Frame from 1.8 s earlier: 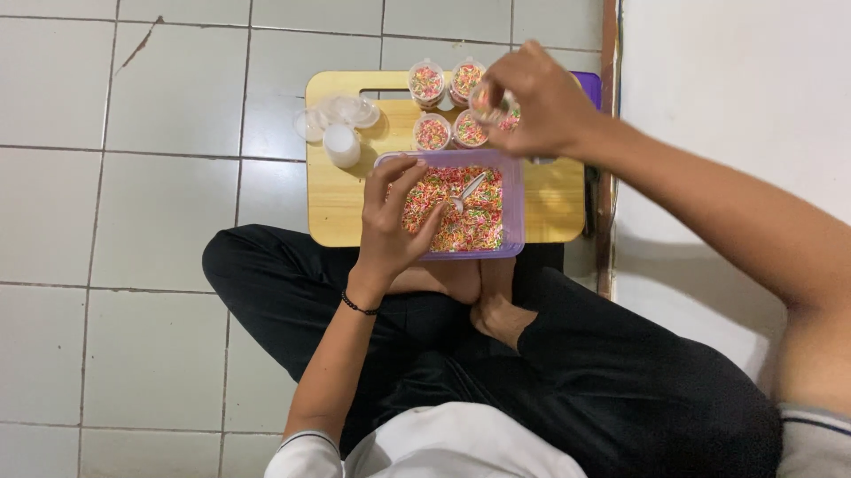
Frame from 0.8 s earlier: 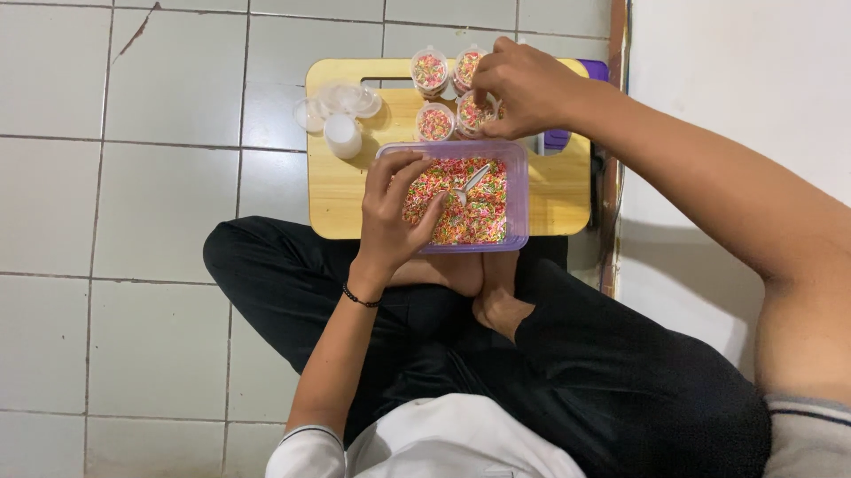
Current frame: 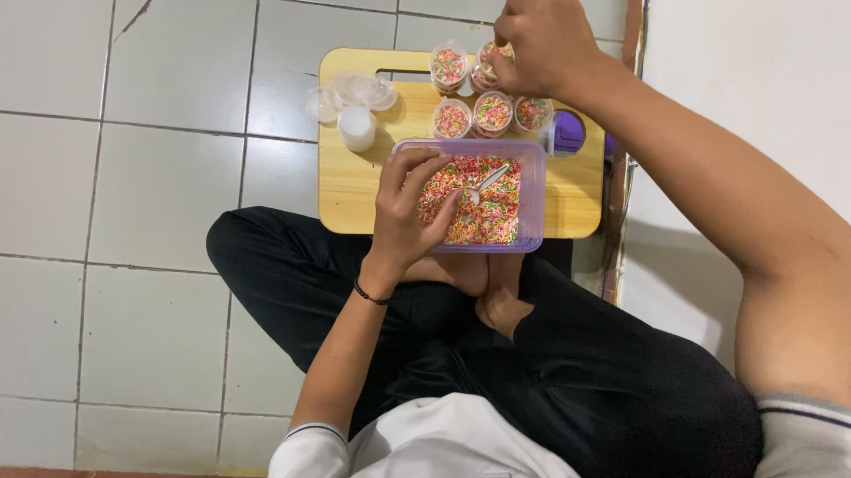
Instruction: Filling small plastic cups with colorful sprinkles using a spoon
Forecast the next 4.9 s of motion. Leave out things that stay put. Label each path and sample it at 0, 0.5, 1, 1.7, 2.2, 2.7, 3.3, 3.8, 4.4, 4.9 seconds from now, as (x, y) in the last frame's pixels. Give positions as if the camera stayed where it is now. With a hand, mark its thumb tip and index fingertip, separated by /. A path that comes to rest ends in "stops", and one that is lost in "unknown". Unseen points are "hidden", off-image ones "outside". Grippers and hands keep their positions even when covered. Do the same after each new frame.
small clear plastic cup with hinged lid: (356, 126) (356, 126) (356, 126) (356, 126) (367, 127) (370, 117) (423, 190) (443, 190) (448, 188) (454, 190)
small white plastic spoon: (488, 182) (488, 182) (488, 182) (488, 182) (488, 182) (496, 176) (496, 184) (477, 168) (515, 153) (505, 169)
left hand: (456, 185)/(447, 161) (463, 185)/(441, 202) (467, 185)/(451, 190) (387, 137)/(371, 93) (378, 131)/(376, 97) (385, 124)/(371, 91) (449, 200)/(424, 161) (469, 205)/(443, 158) (475, 204)/(456, 157) (481, 201)/(457, 155)
right hand: (489, 58)/(504, 43) (478, 158)/(489, 135) (502, 204)/(507, 181) (482, 228)/(483, 186) (481, 228)/(483, 189) (484, 223)/(489, 181) (490, 179)/(497, 174) (472, 172)/(466, 163) (534, 135)/(537, 119) (535, 163)/(538, 150)

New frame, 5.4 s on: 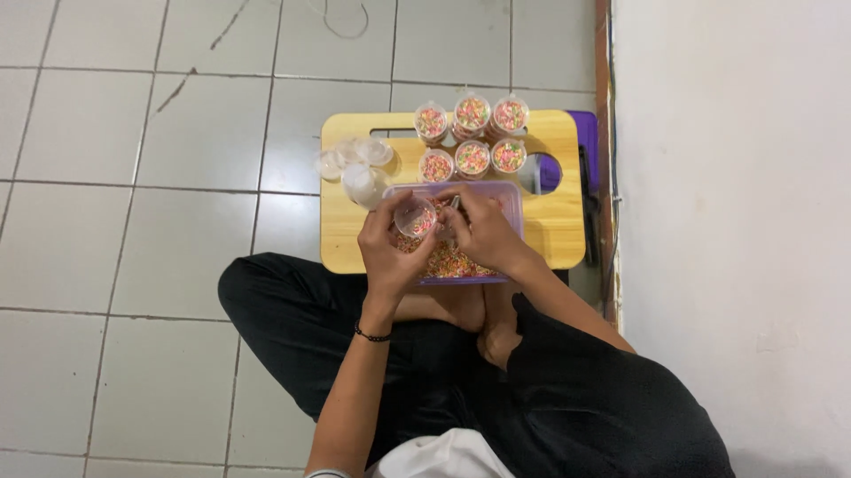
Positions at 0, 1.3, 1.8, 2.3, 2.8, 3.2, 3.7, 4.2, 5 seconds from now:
small white plastic spoon: (452, 208) (460, 209) (481, 192) (492, 191) (464, 207) (494, 188) (459, 211) (481, 190) (457, 228)
left hand: (438, 229)/(409, 191) (437, 228)/(409, 189) (453, 230)/(430, 195) (446, 229)/(423, 193) (440, 226)/(413, 188) (449, 230)/(428, 191) (444, 228)/(416, 192) stops
right hand: (445, 206)/(434, 193) (464, 189)/(456, 184) (512, 186)/(500, 181) (524, 179)/(513, 171) (471, 186)/(461, 183) (536, 183)/(524, 174) (463, 190)/(453, 190) (509, 172)/(495, 168) (458, 202)/(445, 202)

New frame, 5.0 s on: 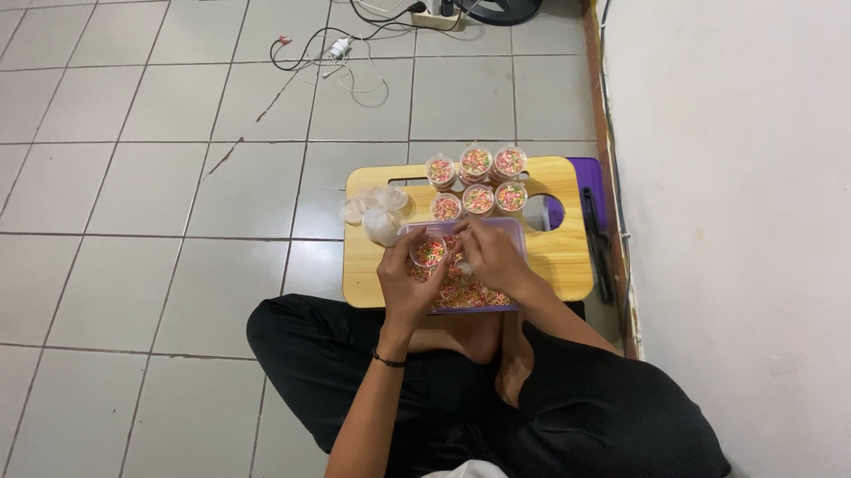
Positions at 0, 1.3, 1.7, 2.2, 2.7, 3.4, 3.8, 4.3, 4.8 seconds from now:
small clear plastic cup with hinged lid: (427, 251) (431, 251) (445, 257) (425, 247) (425, 249) (442, 254) (430, 250) (435, 251) (438, 251)
small white plastic spoon: (464, 259) (473, 240) (493, 225) (475, 236) (466, 242) (489, 222) (456, 252) (490, 218) (485, 225)
left hand: (449, 258)/(423, 227) (456, 257)/(429, 226) (465, 266)/(447, 234) (448, 254)/(423, 223) (446, 256)/(422, 224) (462, 266)/(444, 230) (450, 259)/(427, 226) (456, 261)/(434, 227) (461, 260)/(438, 228)
right hand: (464, 236)/(452, 237) (482, 217)/(469, 216) (530, 214)/(513, 213) (489, 220)/(478, 220) (476, 220)/(462, 221) (521, 219)/(509, 216) (458, 250)/(446, 248) (518, 205)/(512, 198) (506, 215)/(496, 215)

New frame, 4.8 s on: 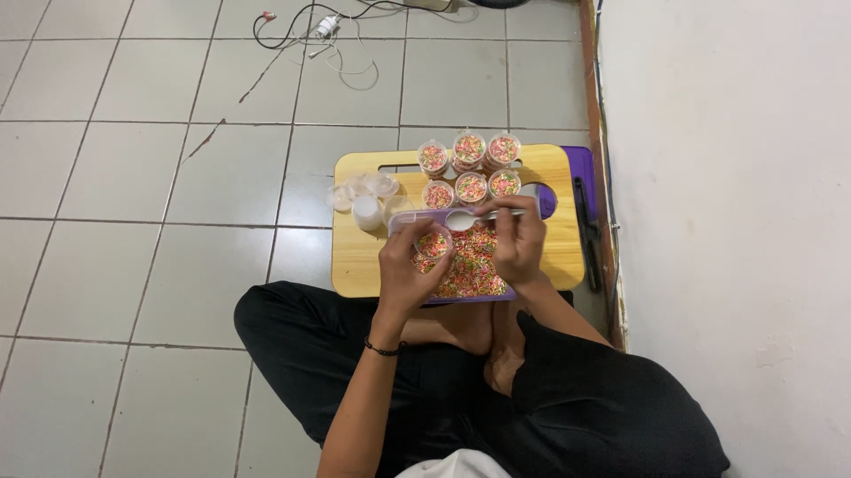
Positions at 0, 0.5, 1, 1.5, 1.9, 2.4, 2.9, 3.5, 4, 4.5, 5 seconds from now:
small clear plastic cup with hinged lid: (432, 243) (425, 242) (436, 246) (424, 242) (424, 242) (439, 248) (425, 242) (432, 246) (411, 239) (424, 244) (435, 248)
small white plastic spoon: (481, 216) (464, 231) (485, 219) (451, 244) (471, 222) (494, 215) (449, 240) (495, 207) (473, 229) (469, 227) (488, 214)
left hand: (456, 252)/(433, 220) (451, 252)/(427, 217) (458, 255)/(436, 221) (446, 248)/(420, 215) (448, 248)/(423, 215) (459, 260)/(442, 225) (448, 250)/(422, 218) (458, 251)/(433, 219) (435, 245)/(406, 214) (447, 251)/(421, 218) (459, 255)/(437, 222)
right hand: (503, 206)/(492, 207) (467, 213)/(456, 211) (529, 214)/(517, 208) (451, 227)/(442, 222) (481, 204)/(475, 191) (524, 213)/(521, 203) (450, 237)/(439, 228) (526, 199)/(522, 189) (489, 207)/(474, 208) (485, 204)/(474, 200) (518, 211)/(507, 205)

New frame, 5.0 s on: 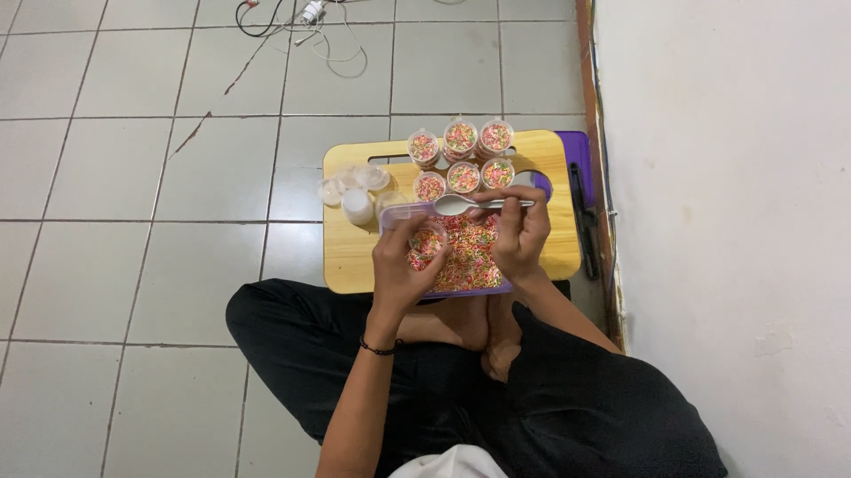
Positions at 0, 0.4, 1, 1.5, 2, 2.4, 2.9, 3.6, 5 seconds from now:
small white plastic spoon: (480, 204) (443, 232) (482, 196) (474, 226) (448, 237) (456, 229) (485, 202) (451, 226) (452, 231)
right hand: (511, 201)/(500, 194) (443, 232)/(429, 227) (508, 189)/(504, 183) (475, 207)/(465, 206) (448, 234)/(439, 230) (451, 216)/(444, 215) (513, 193)/(506, 190) (445, 223)/(438, 224) (449, 215)/(441, 215)

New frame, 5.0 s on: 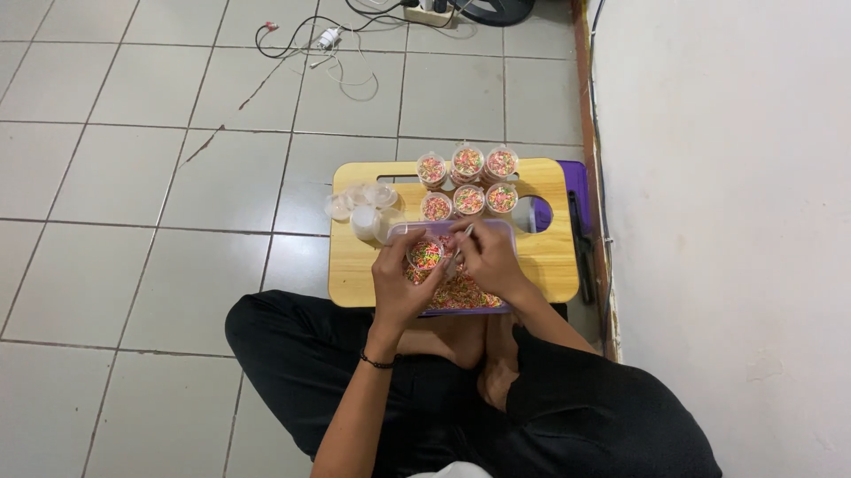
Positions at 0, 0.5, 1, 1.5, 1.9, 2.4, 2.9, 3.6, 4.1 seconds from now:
small white plastic spoon: (459, 250) (482, 231) (450, 246) (486, 217) (483, 225) (463, 242) (486, 227) (454, 246) (491, 217)
right hand: (457, 234)/(449, 233) (515, 222)/(499, 220) (445, 244)/(437, 242) (513, 208)/(502, 206) (503, 216)/(492, 215) (465, 225)/(455, 219) (521, 219)/(512, 212) (449, 241)/(440, 237) (519, 208)/(512, 194)

